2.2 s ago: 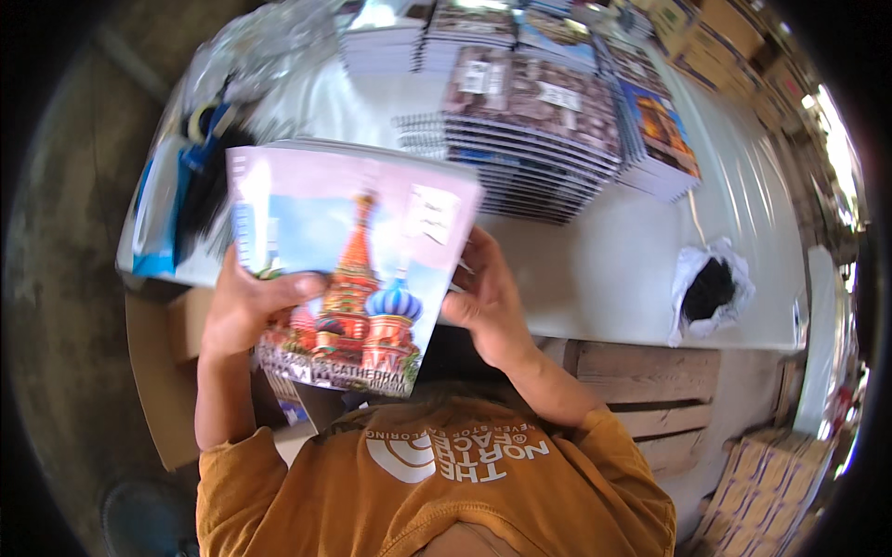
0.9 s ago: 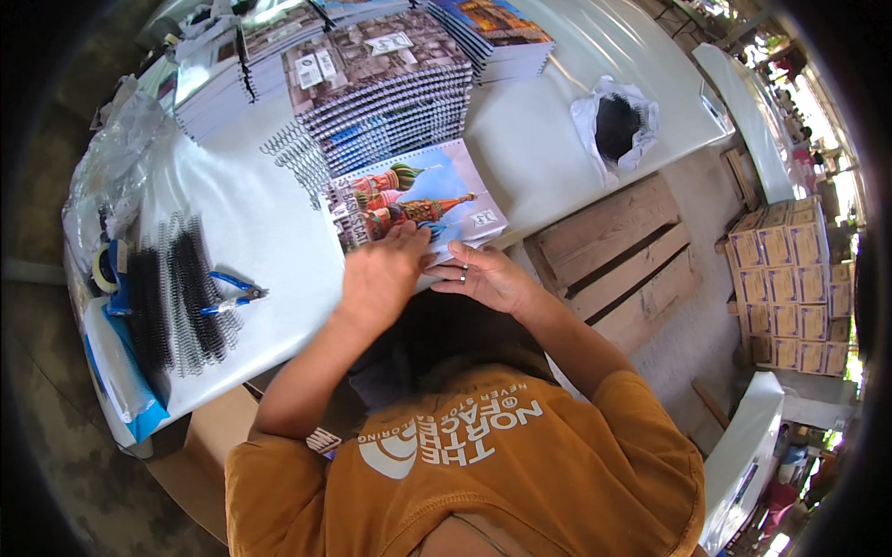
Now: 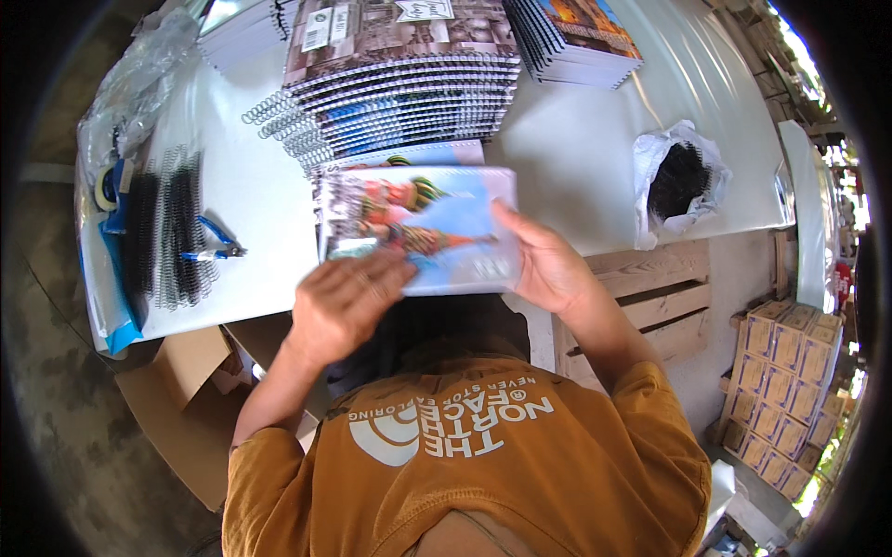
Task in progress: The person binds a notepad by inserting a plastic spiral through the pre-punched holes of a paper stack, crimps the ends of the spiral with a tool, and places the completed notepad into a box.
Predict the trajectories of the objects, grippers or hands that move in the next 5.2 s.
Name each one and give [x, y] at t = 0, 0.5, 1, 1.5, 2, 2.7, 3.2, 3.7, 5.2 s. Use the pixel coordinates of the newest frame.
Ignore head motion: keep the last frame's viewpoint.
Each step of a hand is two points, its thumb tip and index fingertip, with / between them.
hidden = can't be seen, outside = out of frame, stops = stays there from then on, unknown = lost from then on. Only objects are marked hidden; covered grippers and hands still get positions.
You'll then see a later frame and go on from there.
cathedral-cover notepad: [418, 231] [407, 235] [400, 229] [399, 218] [395, 212] [400, 214] [397, 208] [402, 206] [390, 214]
black plastic spiral coil: hidden hidden hidden hidden hidden hidden [132, 217] [156, 242] [253, 181]
bunch of black spiral coils: [181, 230] [181, 230] [174, 242] [198, 227] [169, 242] [149, 251] [120, 270] stops
left hand: [392, 286]/[407, 266] [336, 229]/[326, 203] [201, 192]/[184, 202] [185, 194]/[178, 204] [204, 184]/[200, 179] [138, 195]/[149, 195] [105, 213]/[121, 194] [136, 246]/[145, 238] [260, 191]/[260, 159]
right hand: [506, 202]/[471, 211] [477, 223]/[478, 195] [467, 219]/[459, 189] [486, 215]/[476, 188] [482, 209]/[476, 177] [484, 212]/[481, 176] [487, 207]/[482, 172] [491, 207]/[487, 173] [469, 210]/[452, 182]

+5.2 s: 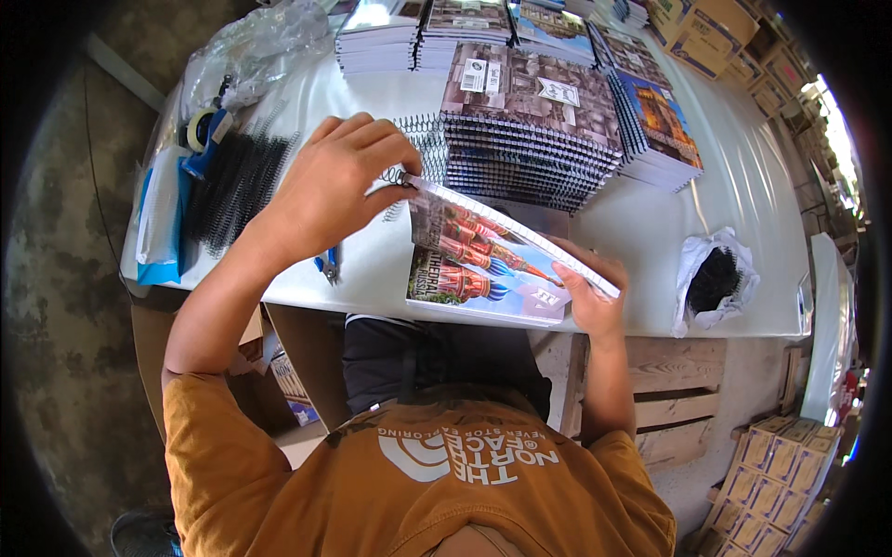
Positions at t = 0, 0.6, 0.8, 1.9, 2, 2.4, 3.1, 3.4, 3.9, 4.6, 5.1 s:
cathedral-cover notepad: [495, 251] [479, 253] [475, 254] [470, 256] [467, 254] [474, 260] [435, 273] [437, 279] [456, 280] [474, 281] [415, 250]
black plastic spiral coil: [397, 177] [392, 182] [396, 191] [376, 201] [383, 201] [349, 173] [322, 218] [332, 218] [369, 220] [326, 185] [372, 227]
left hand: [399, 188]/[411, 161] [385, 188]/[398, 157] [378, 199]/[389, 173] [364, 221]/[384, 177] [374, 212]/[390, 173] [424, 302]/[390, 208] [365, 304]/[263, 202] [438, 324]/[372, 223] [448, 355]/[410, 263] [474, 321]/[432, 202] [475, 383]/[471, 303]
right hand: [559, 265]/[552, 239] [538, 275]/[531, 245] [534, 278]/[530, 247] [524, 281]/[514, 251] [521, 282]/[514, 251] [504, 285]/[510, 252] [474, 301]/[471, 273] [467, 302]/[465, 271] [474, 290]/[474, 257] [476, 284]/[471, 244] [455, 296]/[448, 255]

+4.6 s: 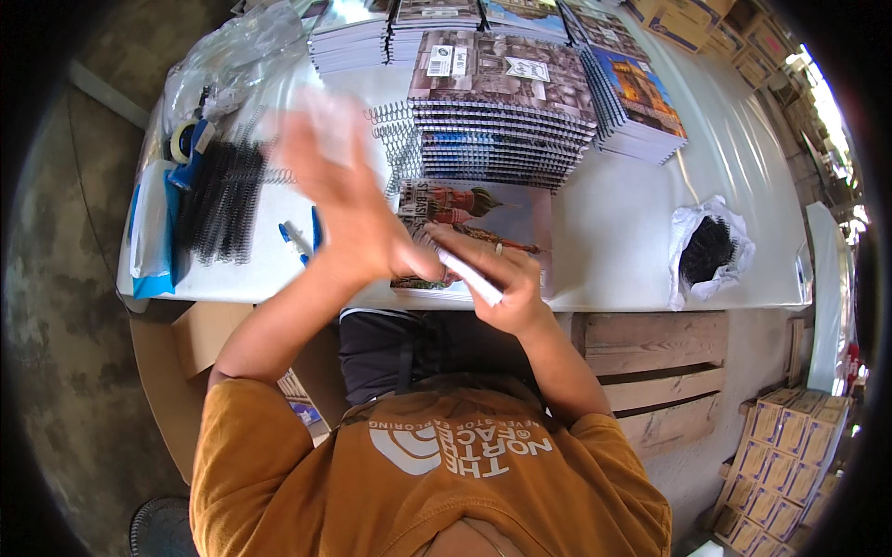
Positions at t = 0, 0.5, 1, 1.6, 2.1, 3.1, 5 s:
cathedral-cover notepad: [453, 262] [391, 236] [465, 215] [448, 237] [512, 30] [508, 69] [508, 69]
cathedral-cover notepad: hidden hidden hidden hidden [476, 235] [474, 221] [494, 222]
black plastic spiral coil: [300, 178] [350, 217] [519, 168] [495, 195] outside [496, 103] [496, 103]
left hand: [455, 301]/[400, 184] [464, 366]/[448, 282] [407, 340]/[410, 261] [407, 181]/[406, 164] [431, 2]/[396, 1] [444, 245]/[450, 245] [388, 231]/[360, 154]
right hand: [457, 266]/[447, 225] [437, 279]/[424, 237] [423, 378]/[404, 278] [441, 202]/[459, 175] [611, 70]/[632, 53] [592, 259]/[559, 261] [577, 249]/[577, 227]

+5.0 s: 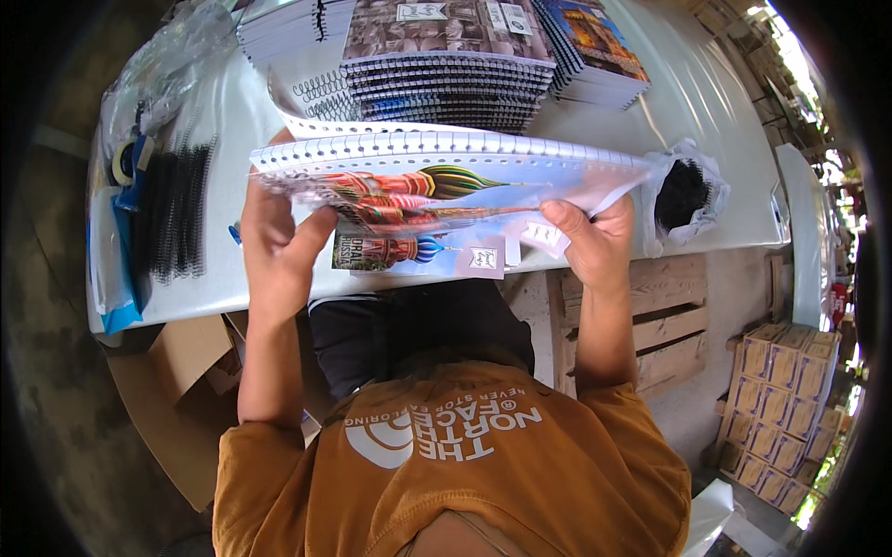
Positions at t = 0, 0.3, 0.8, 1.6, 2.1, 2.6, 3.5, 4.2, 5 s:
cathedral-cover notepad: [446, 188] [442, 201] [438, 216] [428, 198] [427, 205] [430, 208] [433, 221] [430, 224] [407, 247]
black plastic spiral coil: hidden hidden hidden [301, 155] [312, 162] [284, 159] [303, 184] [313, 182] [242, 207]
left hand: [332, 217]/[290, 140] [381, 203]/[365, 168] [303, 135]/[306, 115] [290, 159]/[299, 179] [296, 144]/[312, 197] [306, 161]/[304, 160] [296, 198]/[300, 154] [290, 208]/[301, 172] [375, 291]/[288, 205]
right hand: [544, 205]/[541, 181] [496, 198]/[499, 179] [514, 215]/[507, 195] [514, 191]/[511, 163] [510, 205]/[503, 179] [508, 210]/[499, 186] [479, 247]/[471, 201] [468, 249]/[463, 207] [437, 269]/[433, 233]

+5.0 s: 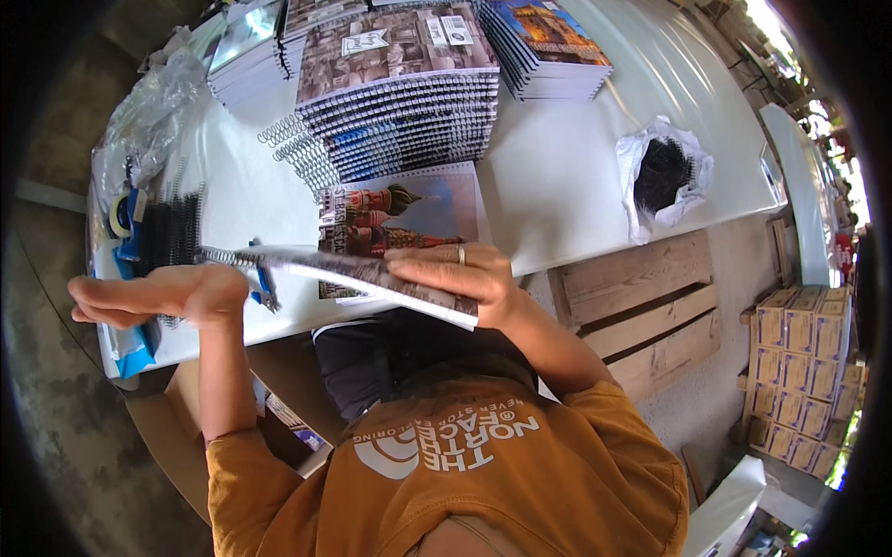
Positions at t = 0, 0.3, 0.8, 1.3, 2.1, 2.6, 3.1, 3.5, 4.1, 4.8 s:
cathedral-cover notepad: [376, 278] [369, 285] [384, 284] [379, 269] [368, 291] [351, 293] [341, 279] [399, 245] [384, 247] [381, 248]
black plastic spiral coil: [230, 258] [226, 268] [268, 259] [247, 241] [214, 263] [217, 256] [224, 249] [237, 182] [224, 198] [196, 205]
left hand: [363, 320]/[268, 252] [320, 316]/[188, 278] [396, 342]/[330, 271] [398, 332]/[320, 247] [395, 349]/[295, 269] [313, 194]/[306, 161] [333, 108]/[349, 62] [373, 154]/[336, 171] [370, 178]/[330, 190] [352, 146]/[272, 80]
right hand: [410, 295]/[398, 262] [406, 305]/[394, 272] [409, 284]/[399, 253] [407, 279]/[395, 253] [389, 297]/[357, 271] [378, 295]/[348, 276] [365, 298]/[334, 278] [422, 216]/[407, 192] [406, 228]/[390, 201] [400, 236]/[381, 206]

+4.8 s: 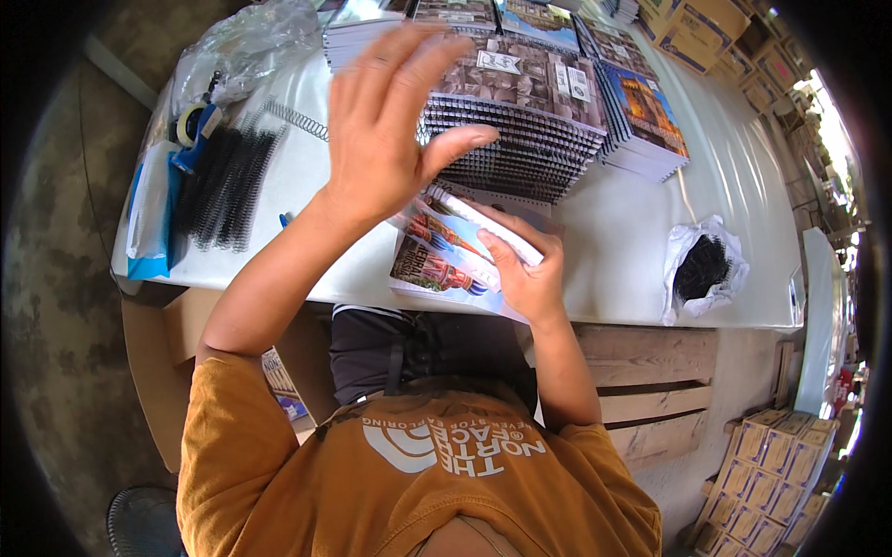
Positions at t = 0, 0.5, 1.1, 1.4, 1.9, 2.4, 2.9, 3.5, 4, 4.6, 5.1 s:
cathedral-cover notepad: [460, 244] [443, 251] [448, 262] [455, 263] [414, 272] [508, 272] [473, 263] [466, 226] [515, 74] [369, 67] hidden
black plastic spiral coil: [318, 130] [334, 175] [350, 194] [355, 197] [363, 181] [486, 189] [484, 204] [504, 160] [508, 109] hidden hidden
left hand: [485, 144]/[444, 54] [447, 329]/[420, 219] [458, 350]/[436, 248] [458, 347]/[432, 241] [424, 365]/[401, 285] [469, 194]/[473, 179] [453, 203]/[464, 186] [433, 201]/[430, 130] [451, 78]/[427, 66] [313, 119]/[310, 117] [322, 117]/[321, 112]
right hand: [481, 239]/[474, 207] [449, 264]/[440, 229] [427, 275]/[425, 231] [424, 282]/[423, 232] [387, 334]/[388, 275] [496, 207]/[502, 191] [472, 217]/[481, 200] [526, 203]/[541, 181] [602, 123]/[627, 126] [332, 22]/[317, 6] [330, 58]/[328, 61]

